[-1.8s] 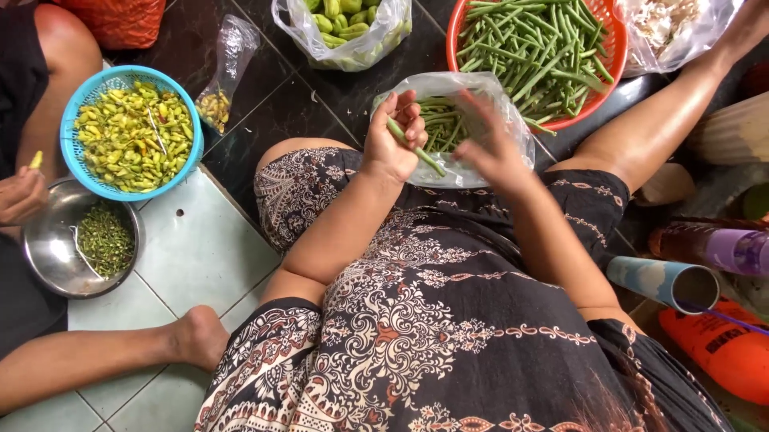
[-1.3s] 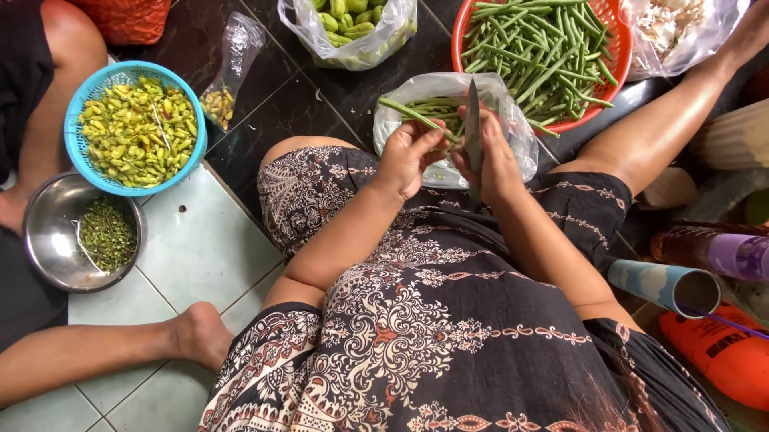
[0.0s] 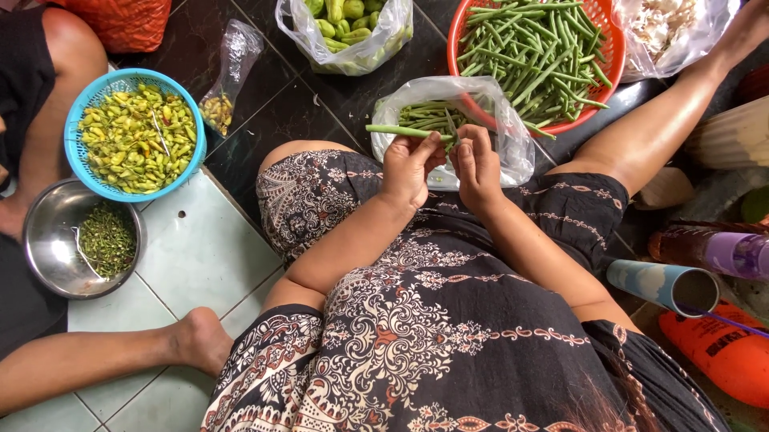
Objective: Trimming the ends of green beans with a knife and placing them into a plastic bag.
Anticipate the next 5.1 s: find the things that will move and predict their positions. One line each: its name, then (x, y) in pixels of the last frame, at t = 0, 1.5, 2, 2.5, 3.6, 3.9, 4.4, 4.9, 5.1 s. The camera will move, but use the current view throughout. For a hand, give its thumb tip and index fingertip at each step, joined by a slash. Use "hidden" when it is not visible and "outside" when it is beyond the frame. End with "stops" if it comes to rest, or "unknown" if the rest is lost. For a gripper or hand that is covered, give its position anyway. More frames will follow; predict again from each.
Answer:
small kitchen knife: (457, 138) (459, 128) (449, 136) (451, 130) (471, 117) (472, 119) (477, 125) (523, 94) (530, 102)
left hand: (439, 129)/(431, 134) (417, 132)/(422, 127) (415, 129)/(421, 127) (420, 133)/(425, 129) (406, 137)/(413, 118) (407, 139)/(413, 123) (417, 147)/(419, 133) (426, 136)/(423, 123) (398, 111)/(380, 89)
right hand: (467, 145)/(454, 133) (469, 134)/(459, 124) (459, 143)/(448, 126) (464, 140)/(454, 128) (474, 129)/(471, 95) (472, 131)/(467, 98) (470, 138)/(474, 105) (498, 107)/(514, 62) (540, 96)/(606, 38)

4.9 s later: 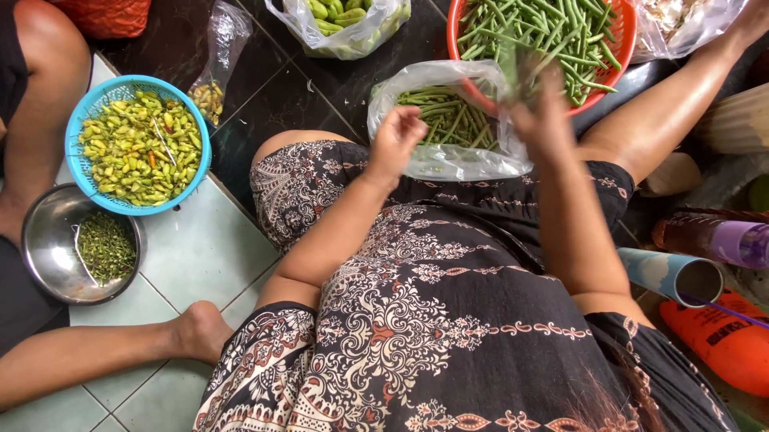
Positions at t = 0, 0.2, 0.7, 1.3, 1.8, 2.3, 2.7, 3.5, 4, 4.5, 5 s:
small kitchen knife: (526, 82) (534, 89) (548, 105) (483, 145) (540, 113) (497, 115) (520, 109) (493, 86) (544, 63) (530, 99) (527, 92)
clear plastic bag of green beans: (449, 120) (453, 122) (455, 133) (421, 128) (449, 134) (442, 134) (450, 133) (454, 135) (453, 126) (445, 136) (444, 135)
red basket of green beans: (541, 43) (541, 43) (541, 43) (541, 43) (541, 43) (547, 14) (546, 6) (535, 37) stops
left hand: (423, 126)/(421, 112) (395, 99)/(375, 75) (371, 106)/(372, 113) (380, 107)/(349, 47) (408, 101)/(401, 98) (414, 88)/(411, 88) (417, 90)/(402, 100) (417, 88)/(408, 96) (454, 139)/(453, 136) (453, 98)/(420, 74) (443, 100)/(416, 66)
right hand: (499, 96)/(517, 47) (544, 82)/(617, 18) (544, 116)/(558, 90) (465, 156)/(474, 130) (568, 85)/(542, 95) (494, 137)/(534, 83) (493, 125)/(526, 75) (487, 93)/(504, 72) (528, 84)/(548, 44) (504, 113)/(519, 85) (505, 110)/(517, 82)

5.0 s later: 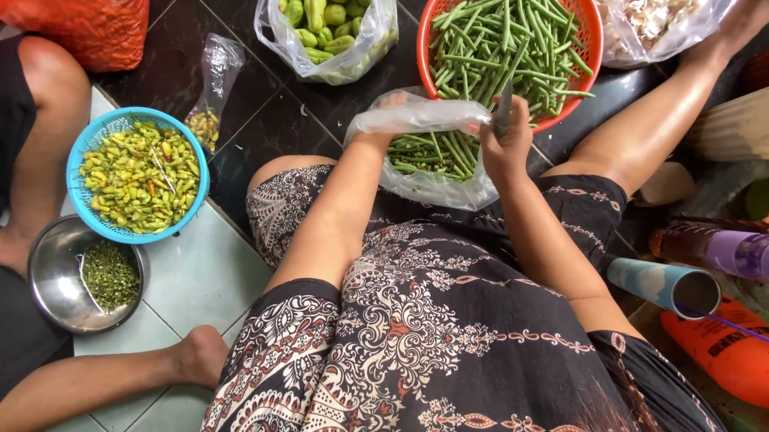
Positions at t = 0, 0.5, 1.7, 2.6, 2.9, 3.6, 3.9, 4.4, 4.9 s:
small kitchen knife: (503, 108) (506, 110) (466, 147) (459, 154) (463, 150) (448, 144) (483, 138) (460, 161) (462, 161)
bunch of green beans: hidden hidden (420, 135) (414, 136) (421, 135) (396, 141) (388, 143) (405, 146) (407, 154)
left hand: (428, 114)/(401, 82) (431, 116)/(411, 90) (423, 143)/(415, 121) (420, 137)/(409, 120) (423, 142)/(418, 123) (412, 135)/(412, 118) (399, 133)/(398, 122) (427, 140)/(413, 125) (424, 147)/(411, 132)
right hand: (484, 125)/(493, 99) (489, 127)/(497, 103) (453, 150)/(473, 125) (437, 155)/(484, 118) (446, 154)/(474, 119) (423, 163)/(432, 122) (452, 144)/(468, 107) (438, 158)/(453, 125) (430, 178)/(440, 135)

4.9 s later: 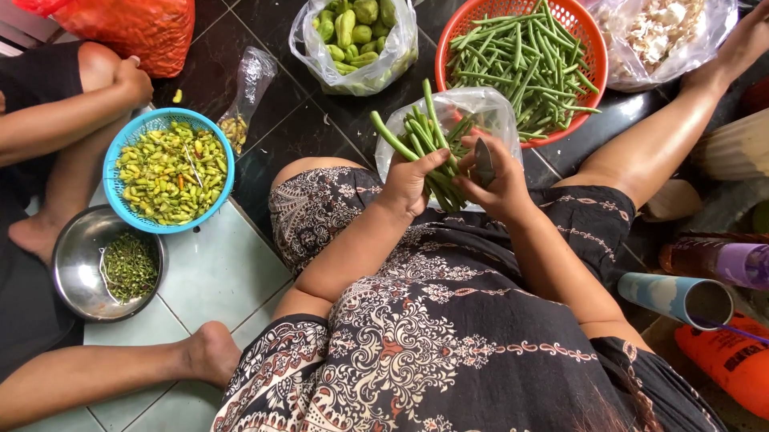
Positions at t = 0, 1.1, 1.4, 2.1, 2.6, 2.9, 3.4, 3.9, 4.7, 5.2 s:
small kitchen knife: (483, 162) (489, 165) (497, 163) (478, 173) (471, 171) (470, 167) (472, 165) (467, 168) (493, 140) (506, 122)
bunch of green beans: (429, 156) (421, 156) (425, 158) (426, 156) (423, 159) (422, 159) (422, 158) (424, 162) (428, 182) (415, 171)
left hand: (445, 151)/(433, 137) (440, 151)/(426, 122) (435, 148)/(425, 134) (438, 148)/(430, 138) (439, 149)/(426, 140) (435, 148)/(423, 138) (437, 150)/(420, 139) (440, 154)/(433, 147) (447, 196)/(445, 177) (435, 180)/(429, 162)
right hand: (451, 177)/(462, 137) (461, 182)/(473, 136) (469, 161)/(486, 125) (474, 178)/(471, 142) (472, 178)/(470, 150) (472, 174)/(467, 145) (478, 171)/(469, 143) (476, 173)/(463, 157) (510, 143)/(497, 134) (481, 142)/(490, 106)

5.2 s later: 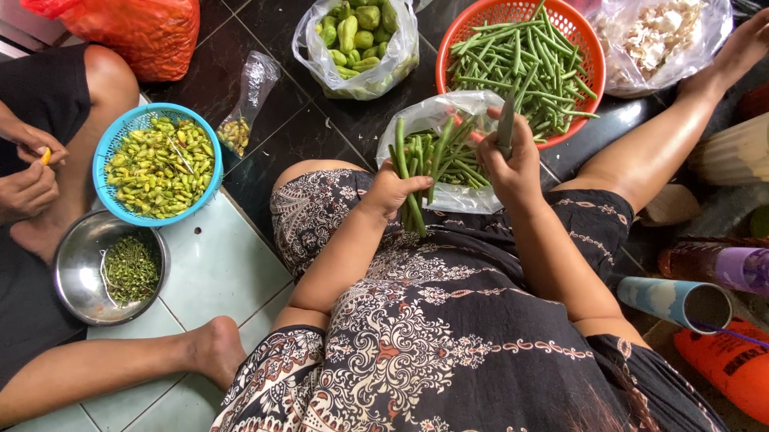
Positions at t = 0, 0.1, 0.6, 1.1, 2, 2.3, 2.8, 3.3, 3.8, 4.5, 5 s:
small kitchen knife: (506, 125) (497, 128) (528, 140) (473, 188) (455, 165) (451, 163) (447, 165) (454, 173) (454, 170) (460, 168) (460, 168)
bunch of green beans: (416, 173) (417, 173) (396, 161) (428, 170) (411, 160) (411, 160) (409, 159) (419, 171) stops
left hand: (436, 182)/(429, 164) (442, 183)/(435, 163) (414, 153)/(407, 147) (442, 157)/(446, 160) (427, 152)/(414, 141) (425, 152)/(415, 143) (422, 148)/(414, 142) (428, 154)/(439, 149) (429, 161)/(431, 153) (426, 161)/(415, 150) (433, 161)/(419, 151)
right hand: (481, 144)/(490, 109) (472, 145)/(490, 110) (506, 132)/(530, 107) (451, 166)/(467, 154) (461, 173)/(453, 150) (463, 176)/(451, 151) (458, 175)/(447, 150) (457, 180)/(452, 151) (462, 179)/(455, 155) (465, 176)/(458, 155) (468, 173)/(456, 163)

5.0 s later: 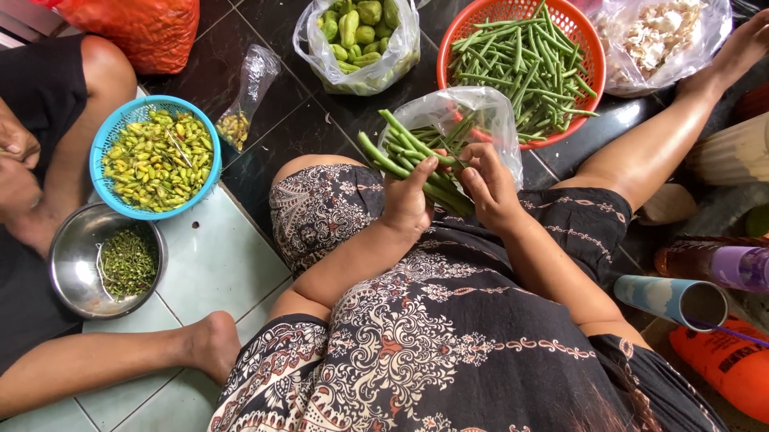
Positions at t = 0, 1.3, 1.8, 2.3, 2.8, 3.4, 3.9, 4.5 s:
small kitchen knife: (463, 164) (467, 142) (524, 105) (457, 148) (467, 150) (451, 169) (451, 164) (473, 142)
left hand: (436, 157)/(422, 147) (443, 170)/(434, 153) (438, 157)/(437, 145) (422, 148)/(422, 133) (441, 162)/(428, 144) (432, 146)/(434, 146) (435, 154)/(437, 151) (457, 180)/(450, 163)
right hand: (470, 170)/(459, 159) (443, 178)/(456, 131) (492, 125)/(518, 90) (435, 179)/(443, 135) (451, 176)/(457, 138) (456, 176)/(449, 151) (462, 174)/(456, 153) (486, 155)/(472, 147)

